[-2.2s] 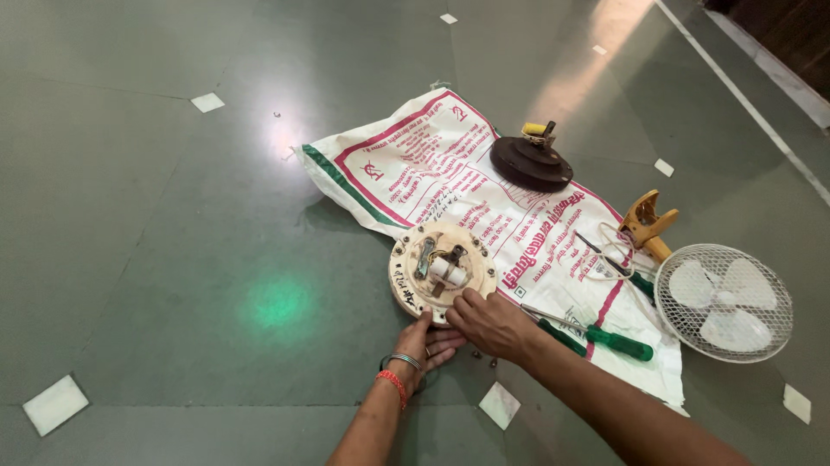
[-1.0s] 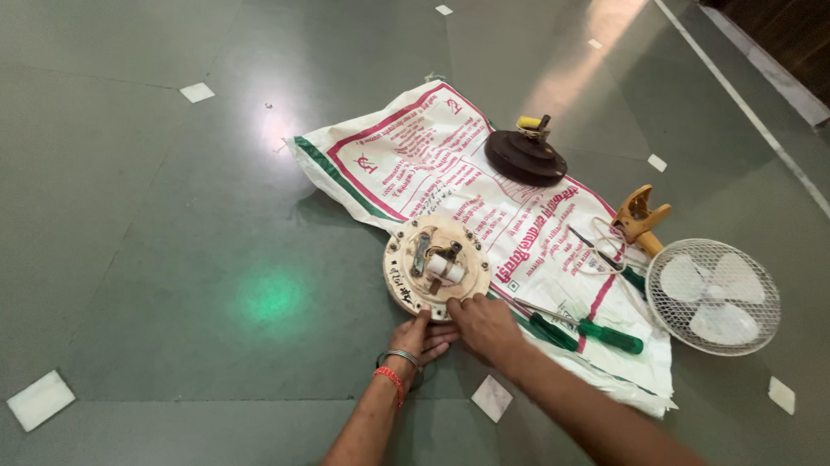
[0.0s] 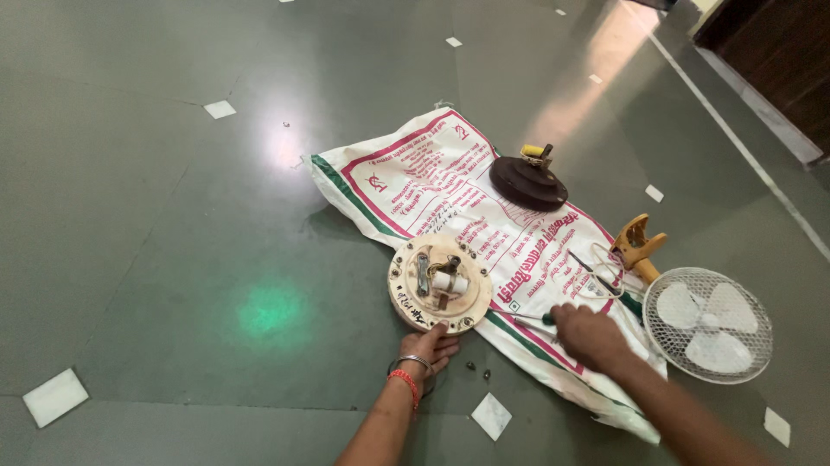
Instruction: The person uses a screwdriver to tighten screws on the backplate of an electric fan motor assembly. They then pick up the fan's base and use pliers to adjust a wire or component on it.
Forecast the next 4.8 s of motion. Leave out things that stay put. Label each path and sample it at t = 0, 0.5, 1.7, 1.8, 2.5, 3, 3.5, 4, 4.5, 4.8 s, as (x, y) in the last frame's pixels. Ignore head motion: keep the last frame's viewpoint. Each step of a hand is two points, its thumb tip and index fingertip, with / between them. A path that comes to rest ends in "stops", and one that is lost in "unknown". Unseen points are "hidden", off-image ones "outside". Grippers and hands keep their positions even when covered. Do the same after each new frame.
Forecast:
dark green-handled screwdriver: (547, 318) (523, 301) (484, 312) (486, 311) (489, 307) (499, 308) (490, 301) (507, 308) (508, 303) (497, 298)
right hand: (563, 327)/(558, 319) (555, 308)/(538, 289) (504, 309)/(508, 299) (507, 309)/(504, 294) (509, 305)/(507, 297) (501, 314)/(518, 307) (515, 305)/(510, 295) (517, 324)/(532, 321) (528, 315)/(518, 296) (530, 318)/(530, 309)

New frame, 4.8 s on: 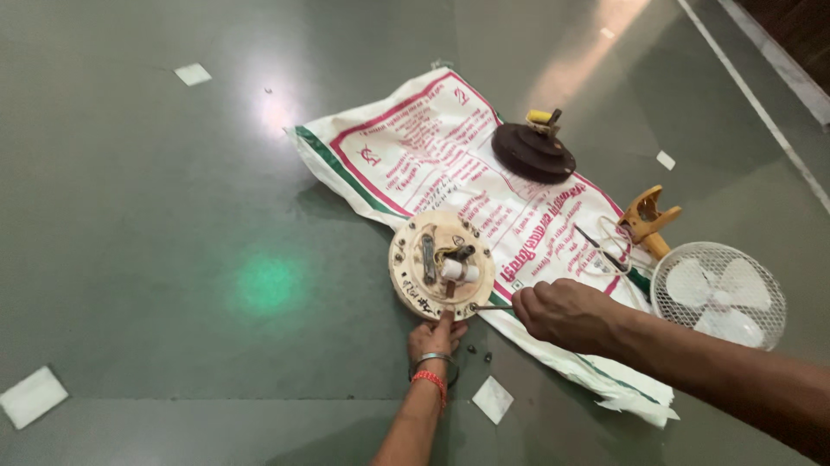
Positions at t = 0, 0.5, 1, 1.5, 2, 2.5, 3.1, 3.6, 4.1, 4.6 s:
dark green-handled screwdriver: (508, 307) (509, 287) (540, 314) (565, 336) (574, 394) stops
small metal screw: (488, 357) (488, 357) (488, 357) (488, 357) (489, 355) (484, 331) (478, 302) hidden hidden hidden
left hand: (449, 309)/(454, 319) (449, 312)/(454, 319) (448, 307)/(456, 316) (431, 303)/(440, 307) (442, 307)/(455, 318) (444, 310)/(453, 320) stops
right hand: (540, 311)/(540, 302) (505, 299)/(530, 289) (530, 309)/(546, 332) (552, 328)/(562, 321) (491, 369)/(493, 341) (488, 367)/(489, 359) (484, 306)/(481, 297) (475, 304)/(477, 287) (474, 305)/(475, 288) (471, 311)/(473, 295)

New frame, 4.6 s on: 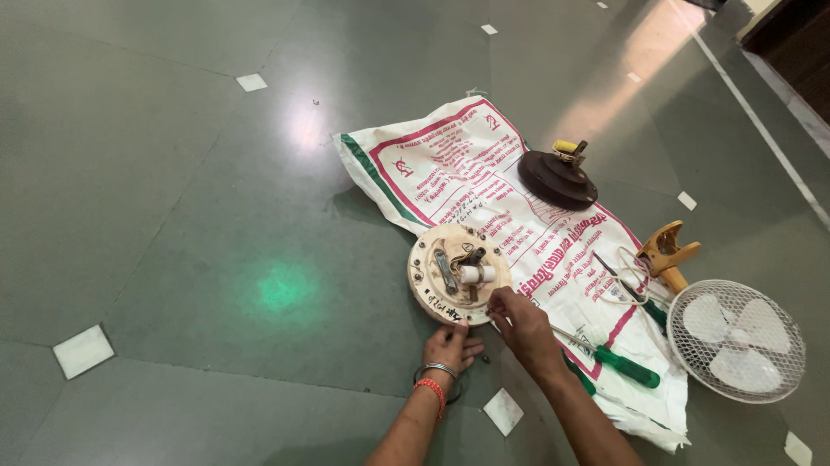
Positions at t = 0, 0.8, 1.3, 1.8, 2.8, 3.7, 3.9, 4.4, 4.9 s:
right hand: (489, 316)/(493, 300) (493, 316)/(492, 307) (494, 323)/(495, 304) (499, 318)/(495, 306) (496, 319)/(504, 317) (491, 315)/(494, 304) (488, 311)/(504, 308) (490, 312)/(506, 314) (488, 312)/(504, 315)

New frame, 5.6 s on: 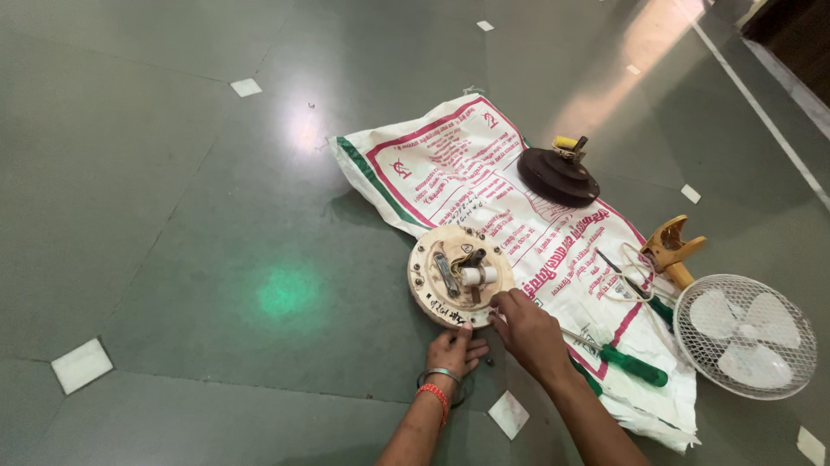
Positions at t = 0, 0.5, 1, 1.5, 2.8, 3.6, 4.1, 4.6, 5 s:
dark green-handled screwdriver: (587, 378) (587, 378) (587, 378) (587, 378) (587, 378) (552, 341) (580, 310) (538, 308) (531, 300)
right hand: (491, 318)/(497, 309) (490, 320)/(494, 311) (491, 318)/(494, 309) (491, 315)/(498, 309) (489, 310)/(503, 308) (549, 356)/(564, 344) (596, 324)/(584, 307) (570, 313)/(541, 295) (571, 308)/(542, 291)

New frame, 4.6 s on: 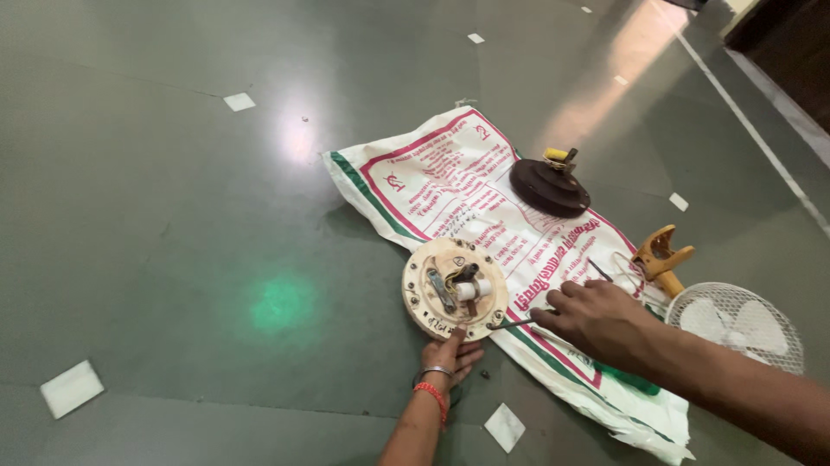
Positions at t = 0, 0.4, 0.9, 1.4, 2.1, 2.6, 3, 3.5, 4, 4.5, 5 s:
dark green-handled screwdriver: (529, 321) (522, 312) (516, 307) (514, 311) (513, 311) (498, 310) (518, 314) (511, 310) (520, 316) (528, 317) (514, 317)
right hand: (561, 325)/(532, 306) (562, 319)/(533, 302) (553, 312)/(527, 298) (555, 317)/(529, 301) (550, 317)/(530, 301) (527, 312)/(527, 298) (535, 315)/(537, 306) (530, 310)/(540, 298) (523, 324)/(541, 316) (548, 324)/(541, 306) (537, 316)/(544, 307)

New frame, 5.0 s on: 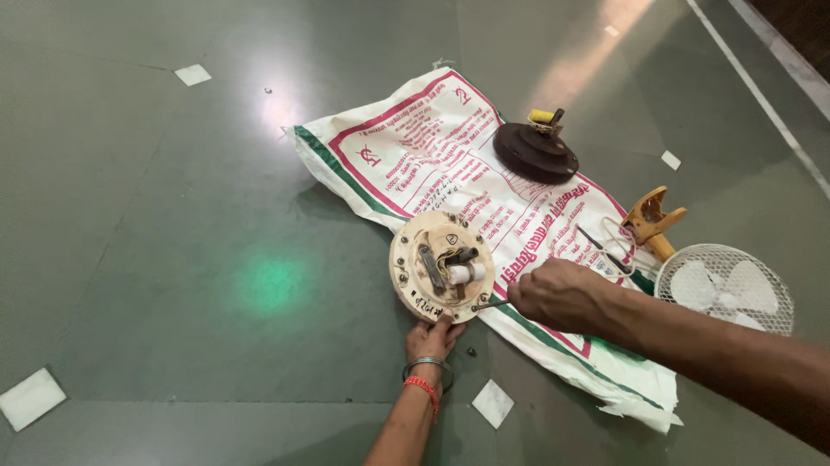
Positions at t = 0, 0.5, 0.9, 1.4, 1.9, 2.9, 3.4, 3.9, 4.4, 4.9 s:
dark green-handled screwdriver: (504, 303) (524, 306) (555, 322) (552, 361) stops
small metal screw: (471, 352) (471, 352) (471, 352) (471, 352) (480, 335) (463, 314) stops
left hand: (448, 313)/(449, 313) (447, 315)/(449, 315) (449, 312)/(458, 323) (442, 309)/(451, 319) (443, 311)/(449, 322) (453, 315)/(461, 329) stops
right hand: (528, 298)/(536, 289) (528, 317)/(540, 312) (547, 332)/(557, 323) (474, 366)/(470, 343) (481, 339)/(485, 333) (465, 318)/(466, 309) (462, 316)/(466, 313) (459, 311)/(469, 311) (469, 320)/(469, 300) (470, 319)/(466, 308)

